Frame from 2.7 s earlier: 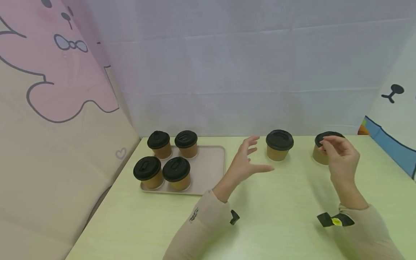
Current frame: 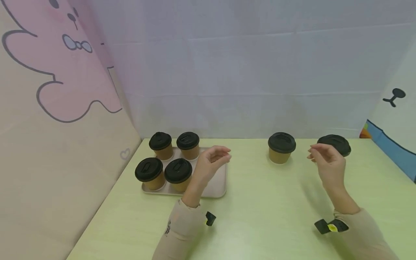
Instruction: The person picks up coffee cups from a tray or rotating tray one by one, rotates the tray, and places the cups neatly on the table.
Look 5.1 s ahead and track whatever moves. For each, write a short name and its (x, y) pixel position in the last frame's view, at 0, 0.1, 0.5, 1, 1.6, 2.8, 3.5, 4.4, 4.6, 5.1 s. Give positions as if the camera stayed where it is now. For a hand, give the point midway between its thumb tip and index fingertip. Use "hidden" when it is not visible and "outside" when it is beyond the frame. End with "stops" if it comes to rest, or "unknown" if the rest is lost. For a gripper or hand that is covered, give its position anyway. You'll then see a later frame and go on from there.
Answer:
left hand: (229, 154) (229, 154) (228, 153) (228, 153) (227, 153) (229, 161) (240, 187) (249, 196) stops
right hand: (311, 148) (311, 148) (309, 148) (303, 150) (303, 151) (255, 146) (195, 161) (180, 167) (179, 169) (177, 170)

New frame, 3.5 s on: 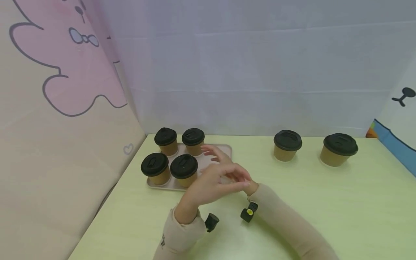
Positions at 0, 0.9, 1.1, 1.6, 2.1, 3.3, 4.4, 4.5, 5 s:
brown paper coffee cup with black lid: (185, 170) (185, 170) (185, 170) (185, 170) (184, 170) (188, 168) (211, 155) (214, 154) (223, 150)
left hand: (248, 184) (257, 193) (258, 193) (258, 194) (259, 195) (260, 194) stops
right hand: (201, 157) (186, 163) (184, 165) (182, 166) (182, 167) (188, 163) (210, 152) (213, 151) (223, 147)

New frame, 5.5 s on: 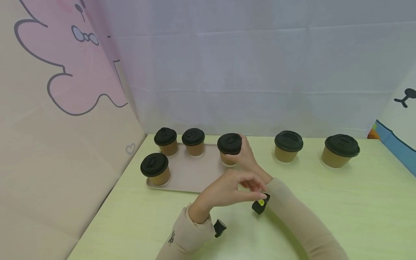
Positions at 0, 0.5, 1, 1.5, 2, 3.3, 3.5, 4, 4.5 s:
brown paper coffee cup with black lid: (229, 149) (236, 145) (239, 142) (243, 142) stops
left hand: (263, 195) (263, 197) (261, 194) (240, 172) (230, 165) (229, 164) unknown
right hand: (230, 145) (237, 140) (240, 138) (244, 138) (245, 138) (245, 138) (245, 138) (245, 137) (247, 134)

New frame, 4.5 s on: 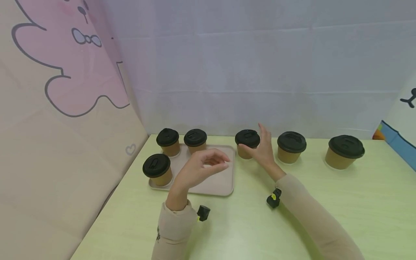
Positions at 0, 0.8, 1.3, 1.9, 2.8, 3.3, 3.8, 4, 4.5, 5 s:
left hand: (227, 164) (220, 160) (212, 157) (210, 155) (217, 153) (219, 149) (190, 148) (171, 146) (146, 153) (144, 159)
right hand: (249, 134) (264, 131) (273, 144) (293, 144) (302, 142) stops

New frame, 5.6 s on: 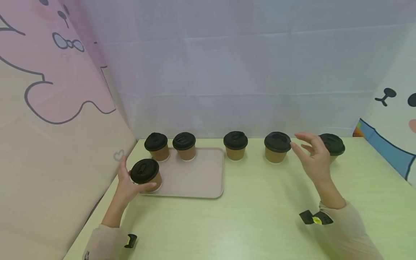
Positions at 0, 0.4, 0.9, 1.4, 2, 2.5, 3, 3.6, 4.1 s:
left hand: (138, 168) (141, 169) (144, 171) stops

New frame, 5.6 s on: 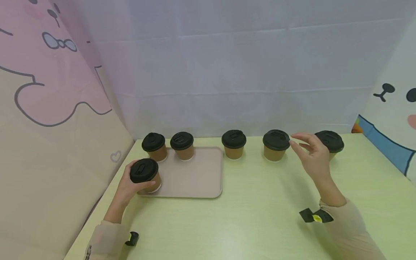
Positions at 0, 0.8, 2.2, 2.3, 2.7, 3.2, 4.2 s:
brown paper coffee cup with black lid: (146, 175) (155, 168) (185, 160) (187, 161) (198, 159) (210, 158) (233, 159)
left hand: (145, 171) (153, 165) (184, 157) (187, 157) (197, 156) (210, 155) (234, 156)
right hand: (291, 139) (290, 139) (293, 138) (294, 138) (294, 138) (295, 138) (305, 134)

